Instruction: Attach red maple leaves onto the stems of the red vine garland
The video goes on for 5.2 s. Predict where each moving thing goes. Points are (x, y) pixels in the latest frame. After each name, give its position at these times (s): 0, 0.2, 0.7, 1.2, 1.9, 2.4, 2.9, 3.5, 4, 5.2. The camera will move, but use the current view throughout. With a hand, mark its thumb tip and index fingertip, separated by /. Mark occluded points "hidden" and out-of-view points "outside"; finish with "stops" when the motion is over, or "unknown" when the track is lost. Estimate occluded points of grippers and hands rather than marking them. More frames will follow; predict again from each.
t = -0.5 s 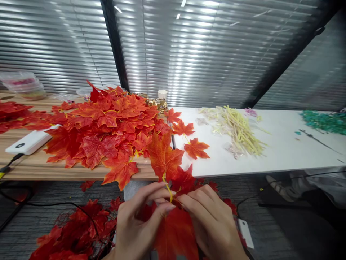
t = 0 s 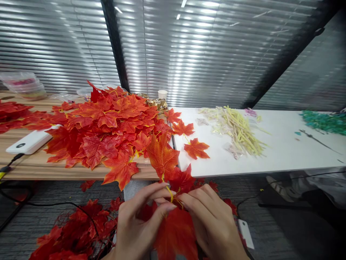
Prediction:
red maple leaf pair with yellow stem: (170, 194) (171, 194) (171, 196) (173, 196) (188, 181) (213, 174) (244, 169) (291, 162) (283, 158) (253, 164)
red vine garland: (181, 201) (181, 201) (181, 198) (181, 198) (191, 209) (195, 213) (200, 204) (201, 199) (199, 199) (201, 201)
left hand: (171, 201)/(167, 184) (170, 200)/(168, 185) (168, 199)/(172, 192) (170, 198)/(176, 194) (182, 190)/(190, 178) (184, 186)/(184, 190) (178, 193)/(173, 190) (178, 186)/(178, 182) (173, 178)/(180, 179) (173, 182)/(178, 170)
right hand: (190, 203)/(177, 202) (189, 202)/(176, 202) (186, 200)/(174, 202) (185, 198)/(174, 200) (185, 184)/(180, 188) (218, 166)/(213, 169) unknown

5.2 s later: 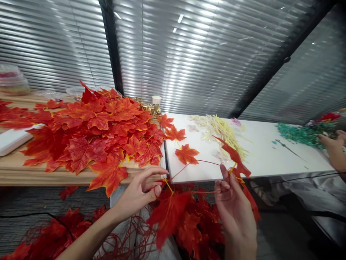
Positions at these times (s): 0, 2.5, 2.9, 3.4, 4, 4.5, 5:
red maple leaf pair with yellow stem: (237, 170) (145, 223) (145, 223) (145, 223) (173, 206) (183, 204) (180, 203)
red maple leaf pair with yellow stem: (109, 173) (110, 176) (113, 171) (105, 152) (121, 196) (145, 200) (148, 202)
red vine garland: (189, 206) (153, 215) (161, 210) (159, 206) (170, 215) (182, 226) (182, 227)
left hand: (163, 187)/(168, 175) (118, 176)/(122, 176) (126, 162)/(128, 162) (98, 157)/(97, 156) (129, 186)/(130, 203) (149, 203)/(146, 204) (152, 206)/(153, 206)
right hand: (229, 173)/(226, 169) (150, 205)/(148, 206) (155, 201)/(153, 201) (157, 199)/(153, 191) (151, 210)/(146, 195) (159, 213)/(148, 210) (163, 210)/(154, 208)

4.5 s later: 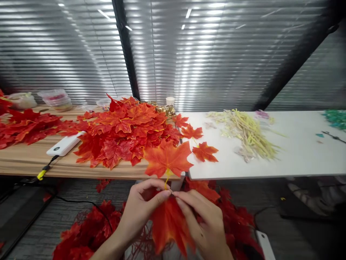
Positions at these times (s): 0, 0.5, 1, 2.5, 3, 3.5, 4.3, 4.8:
red maple leaf pair with yellow stem: (203, 195) (200, 195) (195, 198) (197, 194) (196, 196) (198, 198) hidden hidden
red maple leaf pair with yellow stem: (169, 188) (171, 191) (170, 190) (173, 189) (174, 189) (173, 192) (174, 197) (184, 193)
red vine garland: (203, 213) (203, 215) (203, 210) (207, 207) (207, 210) (209, 213) (211, 215) (209, 210)
left hand: (171, 192)/(169, 193) (175, 196)/(176, 195) (172, 194)/(179, 196) (173, 194)/(177, 198) (172, 194)/(177, 195) (174, 195)/(177, 202) (180, 196)/(174, 203) (173, 190)/(175, 204)
right hand: (181, 201)/(171, 197) (184, 199)/(177, 197) (182, 199)/(176, 203) (180, 197)/(175, 196) (178, 195)/(174, 194) (180, 197)/(176, 196) (178, 194)/(179, 194) (183, 190)/(176, 207)

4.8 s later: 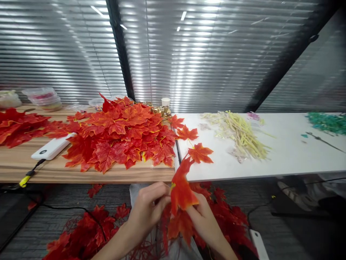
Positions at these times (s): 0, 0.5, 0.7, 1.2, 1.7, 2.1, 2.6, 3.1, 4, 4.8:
red maple leaf pair with yellow stem: hidden hidden hidden (195, 222) (199, 213) (210, 204) (211, 203) (218, 207) (241, 209) (263, 217)
red maple leaf pair with yellow stem: (180, 196) (169, 192) (163, 192) (127, 179) (123, 181) (137, 192) (144, 190) (163, 218) (184, 213) (202, 205)
red vine garland: (205, 213) (204, 211) (202, 211) (182, 198) (180, 194) (185, 199) (185, 197) (194, 227) (205, 227) (210, 222)
left hand: (169, 194)/(171, 209) (163, 186)/(164, 192) (158, 182)/(157, 188) (132, 169)/(128, 175) (129, 171)/(124, 177) (150, 178)/(147, 183) (146, 197)/(152, 177) (157, 211)/(167, 234) (177, 213)/(160, 226) (175, 215)/(163, 222)
right hand: (179, 193)/(172, 212) (174, 196)/(170, 204) (175, 196)/(173, 206) (190, 197)/(190, 205) (201, 194)/(197, 195) (224, 188)/(219, 185) (222, 186)/(218, 183) (227, 186)/(224, 183) (255, 187)/(250, 183) (278, 194)/(278, 190)

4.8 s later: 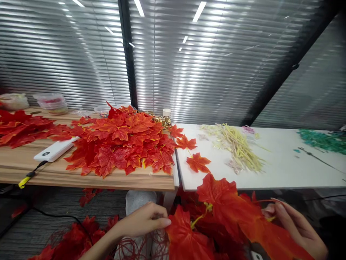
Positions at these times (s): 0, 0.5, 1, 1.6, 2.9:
red maple leaf pair with yellow stem: (259, 227) (265, 229) (264, 226) (253, 219) (249, 215)
red maple leaf pair with yellow stem: (200, 213) (206, 211) (208, 202) (205, 188) (201, 191)
red vine garland: (208, 231) (213, 228) (213, 227) (210, 224) (210, 224)
left hand: (173, 222)/(161, 229) (173, 228)/(165, 231) (181, 223)/(167, 230) (192, 214)/(189, 220) (188, 213)/(183, 221)
right hand: (272, 204)/(272, 200) (275, 212)/(276, 211) (266, 211)/(269, 212) (264, 215)/(268, 214) (260, 209)/(266, 208)

